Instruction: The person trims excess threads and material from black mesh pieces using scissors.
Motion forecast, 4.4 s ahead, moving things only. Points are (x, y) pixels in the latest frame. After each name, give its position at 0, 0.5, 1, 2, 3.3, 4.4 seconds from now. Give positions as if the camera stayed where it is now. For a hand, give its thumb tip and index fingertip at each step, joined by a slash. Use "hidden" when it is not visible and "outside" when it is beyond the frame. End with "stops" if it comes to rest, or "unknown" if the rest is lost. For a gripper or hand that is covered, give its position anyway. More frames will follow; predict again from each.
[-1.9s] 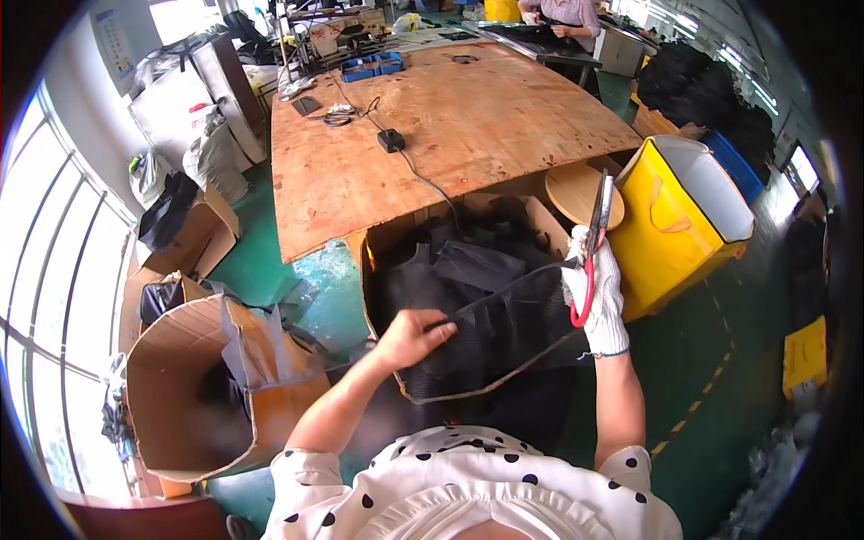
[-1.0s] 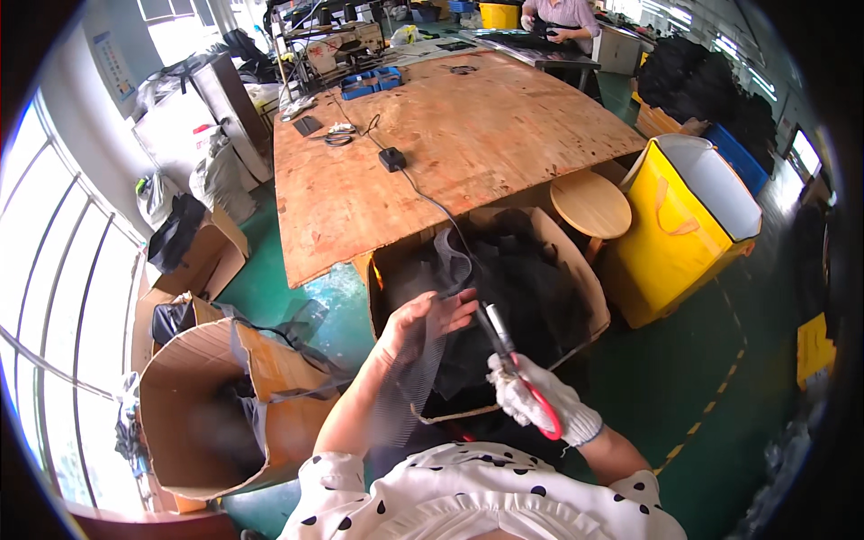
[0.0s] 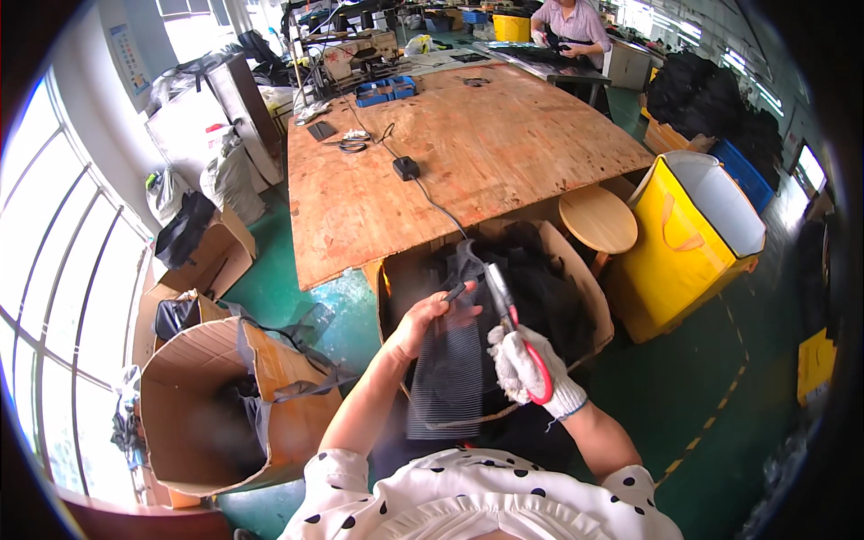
red-handled scissors: (516, 332) (584, 286) (617, 278) (617, 283) (506, 348) (600, 279)
black mesh strip: (451, 351) (510, 335) (499, 347) (475, 335) (456, 357) (506, 338)
left hand: (447, 303)/(465, 289) (481, 343)/(478, 324) (447, 467)/(475, 438) (443, 313)/(457, 320) (453, 316)/(463, 318) (438, 396)/(437, 368)
right hand: (513, 327)/(502, 343) (577, 272)/(576, 280) (597, 275)/(603, 263) (599, 273)/(604, 277) (504, 346)/(495, 363) (602, 264)/(593, 270)

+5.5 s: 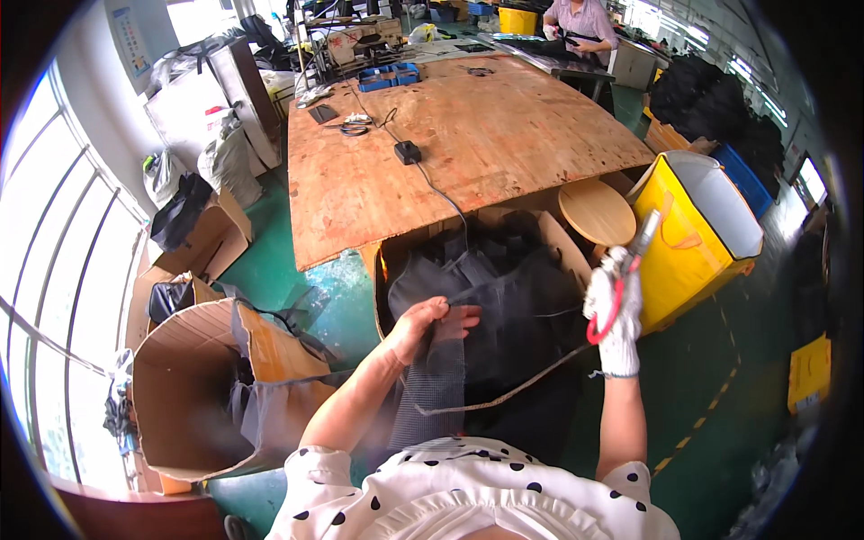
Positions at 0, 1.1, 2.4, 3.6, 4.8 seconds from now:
red-handled scissors: (625, 275) (529, 348) (604, 269) (523, 369) (515, 332)
black mesh strip: (466, 324) (477, 355) (504, 336) (436, 343) (444, 349)
left hand: (446, 304)/(456, 311) (489, 305)/(501, 312) (456, 333)/(454, 334) (440, 301)/(455, 307) (440, 294)/(453, 295)
right hand: (608, 268)/(607, 262) (522, 348)/(512, 358) (580, 280)/(585, 258) (520, 356)/(506, 371) (512, 328)/(493, 342)

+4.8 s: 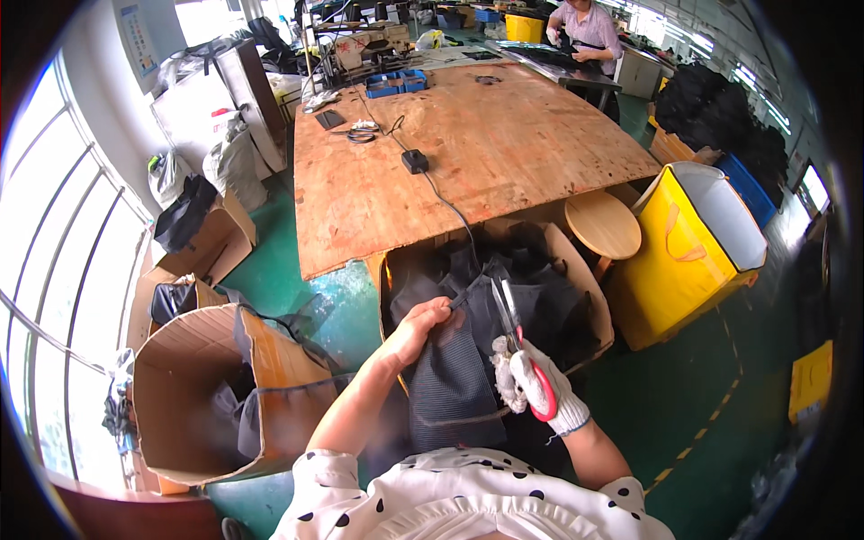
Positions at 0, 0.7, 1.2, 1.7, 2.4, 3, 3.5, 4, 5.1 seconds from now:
red-handled scissors: (521, 346) (505, 359) (518, 350) (577, 285) (593, 277) (554, 376) (514, 368) (514, 339) (635, 270)
black mesh strip: (450, 362) (454, 371) (455, 370) (488, 341) (479, 343) (447, 360) (449, 368) (456, 365) (507, 330)
left hand: (446, 307)/(459, 308) (464, 328)/(457, 339) (462, 325)/(455, 339) (443, 349)/(440, 335) (441, 332)/(471, 342) (449, 311)/(480, 310) (456, 324)/(475, 329) (454, 308)/(474, 304) (454, 316)/(446, 309)
right hand: (517, 343)/(498, 355) (501, 354)/(487, 369) (511, 351)/(499, 360) (551, 298)/(554, 278) (569, 291)/(572, 271) (550, 359)/(542, 371) (511, 361)/(497, 377) (511, 341)/(496, 352) (606, 270)/(613, 245)

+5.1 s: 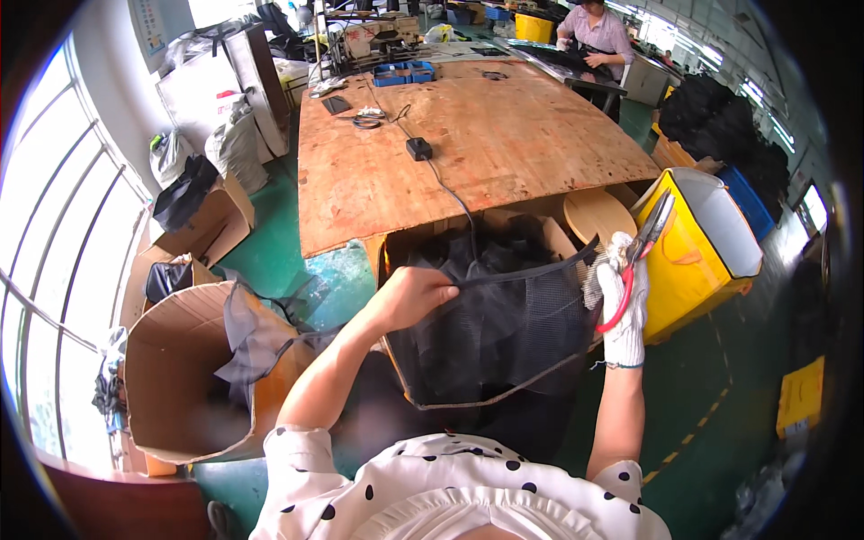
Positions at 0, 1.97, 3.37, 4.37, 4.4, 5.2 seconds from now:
red-handled scissors: (633, 263) (517, 337) (629, 266) (525, 354) (525, 353) (546, 306)
black mesh strip: (506, 313) (468, 345) (505, 328) (453, 341) (453, 341) (468, 332)
left hand: (455, 296)/(448, 290) (473, 296)/(484, 298) (463, 300)/(475, 312) (451, 284)/(467, 290) (452, 285)/(468, 291) (468, 283)/(483, 273)
right hand: (605, 261)/(613, 238) (515, 332)/(499, 343) (607, 275)/(616, 249) (523, 345)/(508, 362) (521, 346)/(506, 362) (536, 308)/(521, 311)

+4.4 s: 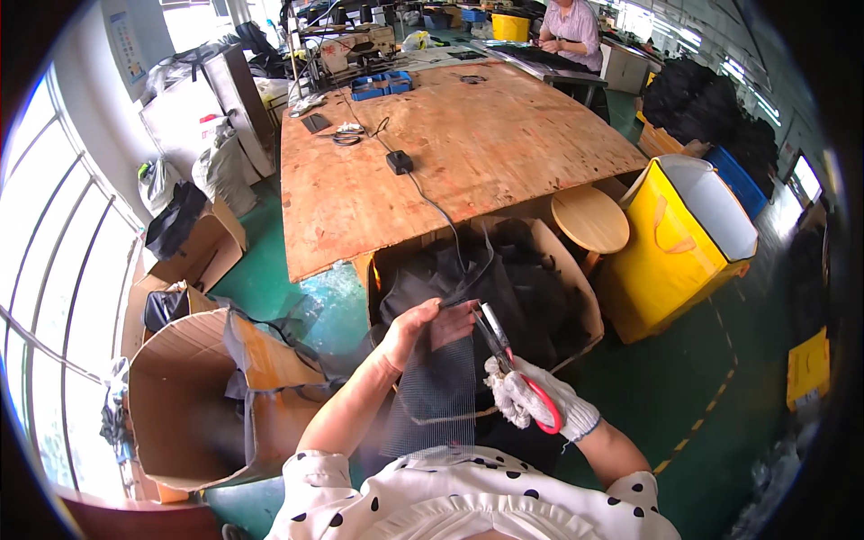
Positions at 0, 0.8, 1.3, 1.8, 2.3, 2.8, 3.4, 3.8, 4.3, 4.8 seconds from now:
red-handled scissors: (514, 364) (532, 315) (590, 282) (606, 277) (612, 280) (599, 277) (602, 366) (515, 373) (507, 349) (542, 314)
black mesh strip: (440, 358) (456, 347) (498, 339) (486, 348) (501, 343) (485, 331) (445, 358) (445, 362) (453, 363) (465, 343)
left hand: (434, 303)/(452, 306) (451, 299)/(467, 286) (457, 328)/(455, 316) (423, 439)/(429, 405) (456, 347)/(451, 344) (438, 323)/(454, 330) (443, 307)/(456, 310) (445, 316)/(460, 310) (450, 318)/(470, 315) (465, 306)/(474, 297)
right hand: (510, 357)/(496, 375) (521, 319)/(507, 322) (571, 275)/(573, 288) (582, 289)/(588, 264) (588, 291)/(594, 280) (577, 278)/(585, 278) (597, 330)/(596, 341) (513, 357)/(500, 379) (502, 347)/(489, 363) (515, 328)/(516, 305)

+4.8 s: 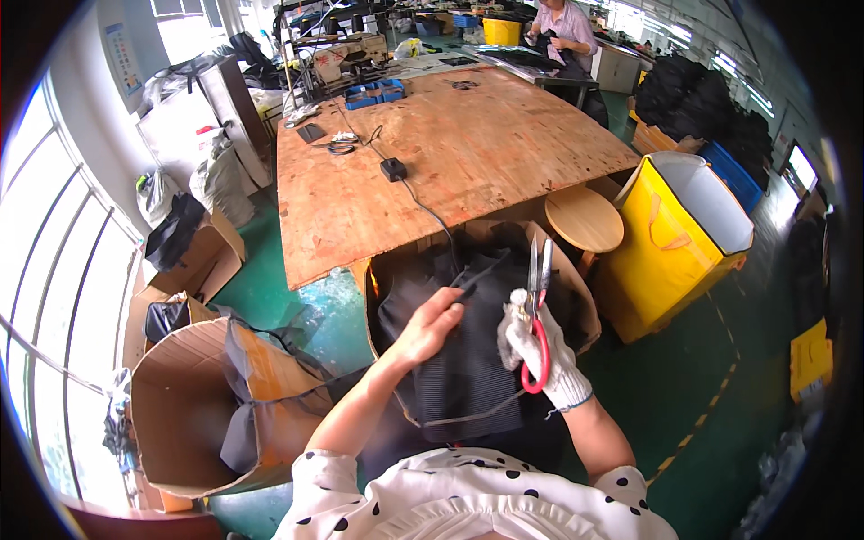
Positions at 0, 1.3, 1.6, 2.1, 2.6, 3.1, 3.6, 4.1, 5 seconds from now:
red-handled scissors: (536, 313) (612, 282) (659, 352) (625, 362) (504, 378) (498, 363) (506, 349) (493, 353) (562, 288)
black mesh strip: (462, 344) (455, 350) (455, 344) (414, 330) (452, 343) (460, 349) (455, 345) (463, 354) (482, 350)
left hand: (460, 308)/(469, 299) (441, 318)/(462, 328) (435, 308)/(462, 315) (377, 288)/(407, 287) (431, 319)/(453, 321) (444, 325)/(463, 332) (438, 311)/(455, 312) (449, 323)/(461, 329) (450, 350)/(446, 331)
right hand: (510, 327)/(510, 305) (593, 284)/(596, 272) (653, 336)/(645, 328) (617, 346)/(602, 346) (499, 373)/(487, 391) (494, 363)/(481, 377) (503, 345)/(488, 360) (485, 362)/(477, 371) (550, 282)/(548, 288)

